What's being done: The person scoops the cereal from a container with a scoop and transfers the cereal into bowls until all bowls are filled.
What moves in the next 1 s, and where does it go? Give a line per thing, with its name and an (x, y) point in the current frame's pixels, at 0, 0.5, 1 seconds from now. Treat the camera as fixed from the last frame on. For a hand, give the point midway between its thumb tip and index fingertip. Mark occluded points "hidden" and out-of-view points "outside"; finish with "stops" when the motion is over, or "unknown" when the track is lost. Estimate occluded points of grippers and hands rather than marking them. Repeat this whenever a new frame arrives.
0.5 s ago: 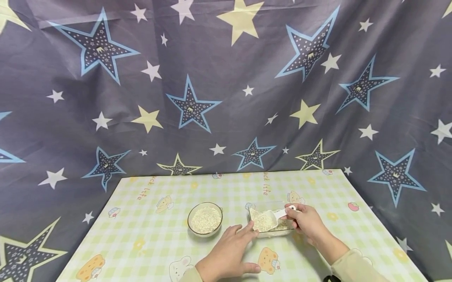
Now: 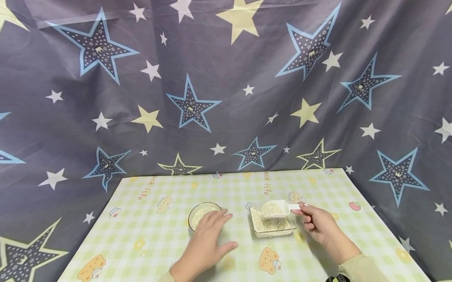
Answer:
white plastic scoop: (280, 208) (253, 200) (211, 208)
left hand: (229, 227) (195, 216) (195, 218)
right hand: (291, 203) (264, 193) (219, 194)

